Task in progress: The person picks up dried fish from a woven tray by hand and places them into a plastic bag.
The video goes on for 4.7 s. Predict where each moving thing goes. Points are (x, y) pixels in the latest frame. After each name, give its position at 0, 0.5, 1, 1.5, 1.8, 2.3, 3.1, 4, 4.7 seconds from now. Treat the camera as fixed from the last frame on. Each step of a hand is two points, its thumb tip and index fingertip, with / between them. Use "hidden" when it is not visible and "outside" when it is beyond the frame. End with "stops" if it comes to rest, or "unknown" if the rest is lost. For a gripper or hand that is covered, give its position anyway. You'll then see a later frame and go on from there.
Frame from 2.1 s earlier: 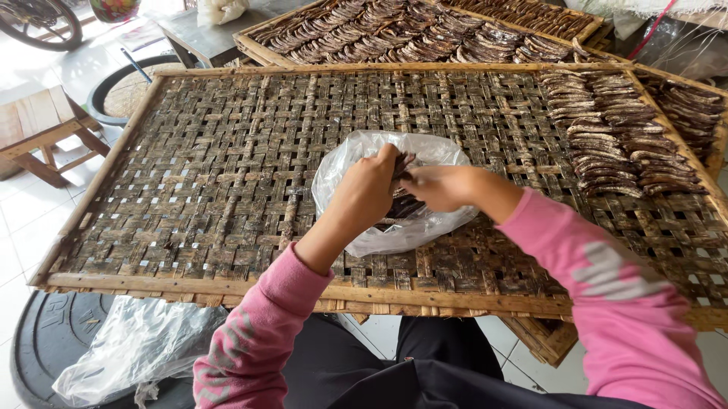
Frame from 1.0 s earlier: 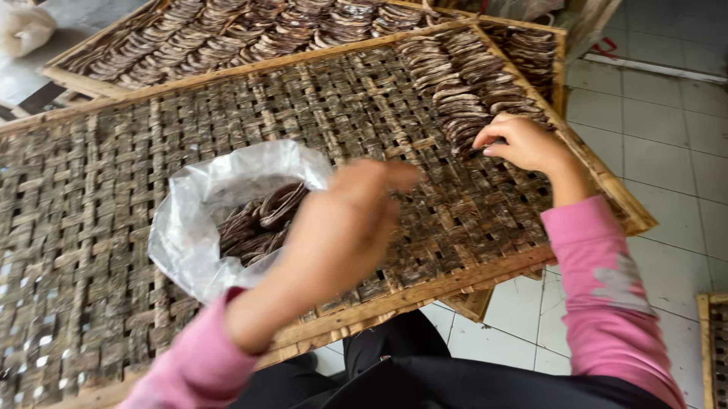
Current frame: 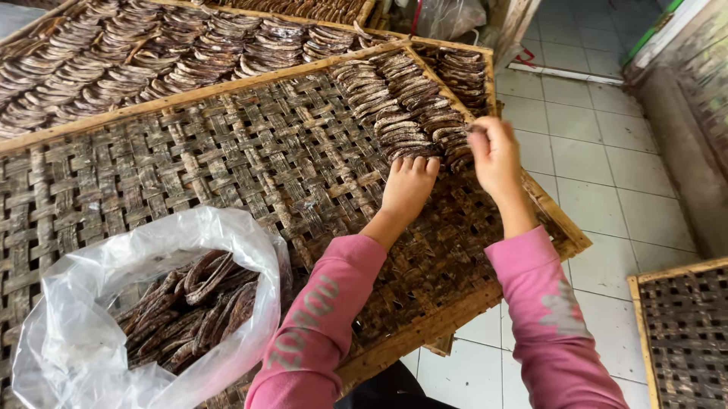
bunch of dried fish: (472, 136) (462, 149) (474, 137) (433, 143) (418, 164) (491, 113) (467, 120) (412, 127) (466, 128)
bunch of dried fish: (414, 152) (398, 146) (397, 130) (363, 124) (356, 117) (391, 129) (381, 126) (356, 106) (392, 131)
left hand: (422, 177)/(431, 155) (404, 172)/(414, 136) (411, 145)/(415, 120) (365, 114)/(348, 97) (369, 115)/(359, 105) (415, 142)/(413, 131) (388, 112)/(400, 104) (363, 104)/(359, 95) (410, 149)/(414, 137)
right hand: (468, 139)/(470, 130) (458, 147)/(446, 137) (477, 152)/(469, 137) (449, 145)/(425, 133) (436, 161)/(416, 152) (482, 114)/(485, 106) (462, 106)/(455, 99) (399, 140)/(405, 129) (458, 117)/(454, 111)

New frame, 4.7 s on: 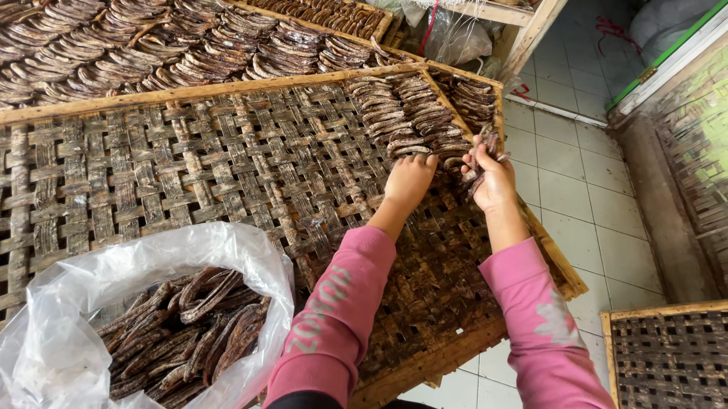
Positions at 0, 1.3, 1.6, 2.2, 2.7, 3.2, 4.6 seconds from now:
bunch of dried fish: (483, 157) (490, 135) (501, 129) (649, 230) (138, 341) hidden hidden
bunch of dried fish: (409, 151) (400, 122) (395, 165) (379, 306) outside outside hidden
left hand: (425, 170)/(429, 159) (411, 137)/(420, 113) (412, 146)/(423, 118) (398, 170)/(399, 160) outside outside (194, 368)/(163, 299)
right hand: (478, 145)/(475, 138) (482, 134)/(490, 127) (495, 126)/(506, 117) (625, 212)/(644, 179) (166, 344)/(147, 331) (100, 372)/(100, 353) outside

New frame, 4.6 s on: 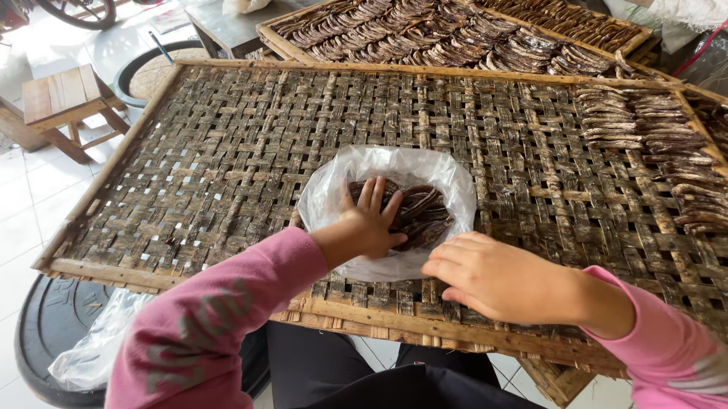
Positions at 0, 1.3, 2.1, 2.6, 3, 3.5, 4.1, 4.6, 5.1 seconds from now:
bunch of dried fish: (703, 216) (703, 216) (703, 216) (703, 216) outside outside (699, 189) outside outside
bunch of dried fish: (688, 176) (688, 176) (688, 176) (688, 176) (698, 182) (704, 186) (656, 124) (707, 165) (694, 211)
left hand: (407, 235)/(399, 187) (370, 240)/(372, 210) (366, 241)/(358, 200) (463, 162)/(478, 134) (705, 209)/(711, 198) (669, 203)/(703, 208) (676, 104)/(672, 109) (689, 188)/(721, 159) (670, 229)/(714, 221)
right hand: (446, 300)/(428, 272) (388, 265)/(367, 236) (398, 212)/(386, 198) (508, 164)/(488, 154) (688, 222)/(693, 199) outside (696, 198)/(683, 188) outside outside

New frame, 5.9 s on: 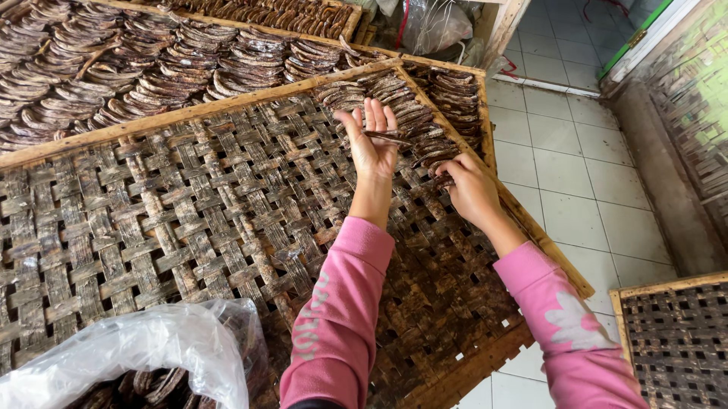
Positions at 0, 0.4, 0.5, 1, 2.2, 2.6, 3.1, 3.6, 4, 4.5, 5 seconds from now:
bunch of dried fish: (444, 177) (533, 159) (526, 160) (510, 160) (487, 157) (516, 153) (447, 148) (455, 134) (480, 132) (482, 129) (411, 145)
bunch of dried fish: (384, 137) (410, 122) (414, 125) (439, 142) (434, 137) (453, 165) (367, 131) (380, 113) (429, 127) (363, 120) (366, 133)
left hand: (335, 110)/(361, 100) (426, 128)/(412, 103) (431, 149)/(447, 129) (452, 147)/(460, 127) (412, 154)/(436, 133) (462, 186)/(456, 156) (337, 104)/(351, 95) (408, 118)/(390, 95) (452, 132)/(437, 117) (355, 96)/(354, 80) (350, 95)/(355, 79)
right hand: (457, 188)/(442, 176) (538, 137)/(533, 138) (534, 139)/(528, 140) (511, 141)/(506, 143) (483, 136)/(478, 134) (510, 131)/(507, 132) (440, 157)/(440, 145) (452, 111)/(451, 118) (485, 101)/(482, 114) (485, 97)/(475, 112) (398, 156)/(397, 149)

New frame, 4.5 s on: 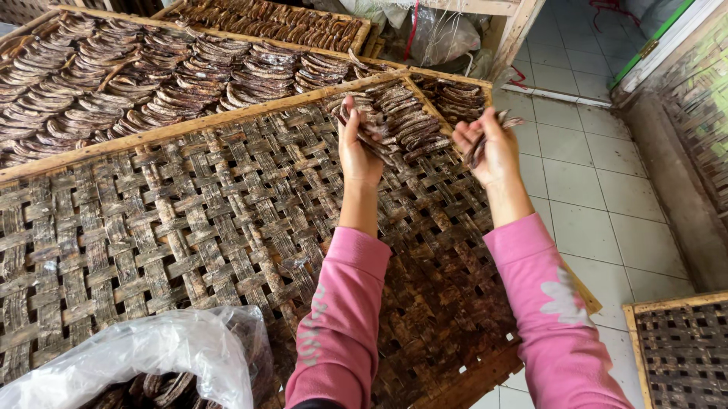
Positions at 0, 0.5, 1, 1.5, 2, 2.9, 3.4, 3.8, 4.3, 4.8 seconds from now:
bunch of dried fish: (485, 139) (415, 156) (408, 168) (432, 145) (278, 298) outside outside outside (158, 399) (156, 399)
bunch of dried fish: (366, 132) (369, 145) (358, 151) (362, 122) (232, 237) hidden hidden hidden hidden hidden
left hand: (359, 109)/(357, 93) (353, 109)/(358, 92) (318, 119)/(328, 119) (375, 109)/(382, 101) (133, 261)/(211, 187) outside outside outside outside/(83, 362) outside/(116, 345)
right hand: (487, 107)/(478, 121) (402, 166)/(401, 159) (422, 164)/(404, 153) (431, 121)/(437, 116) (250, 306)/(239, 255) outside outside/(83, 406) outside/(114, 390) (190, 372)/(173, 347) outside

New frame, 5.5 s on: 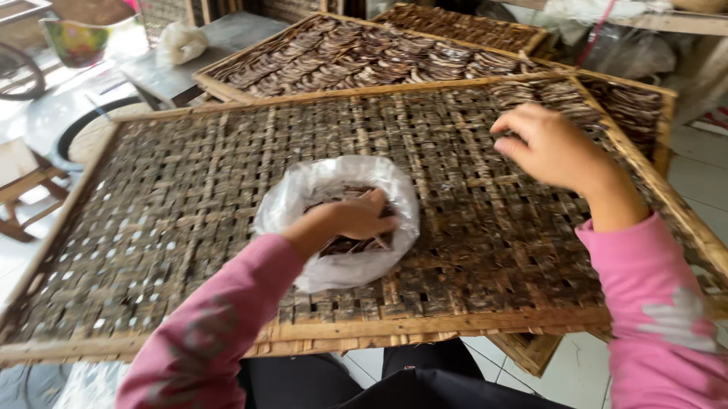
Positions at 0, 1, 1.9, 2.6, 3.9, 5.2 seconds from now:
bunch of dried fish: (364, 227) (336, 232) stops
bunch of dried fish: hidden (520, 111) (498, 92) (501, 87) (485, 87) (511, 97)
bunch of dried fish: hidden (575, 114) (596, 102) (519, 109) (526, 126) (559, 122)
left hand: (395, 220)/(383, 201) (541, 129)/(547, 119) (489, 79)/(486, 67) (494, 62)/(494, 47) (491, 84)/(491, 73) (512, 81)/(511, 68)
right hand: (500, 146)/(499, 132) (584, 133)/(567, 112) (592, 102)/(591, 94) (522, 116)/(525, 110) (525, 138)/(532, 135) (553, 130)/(556, 126)

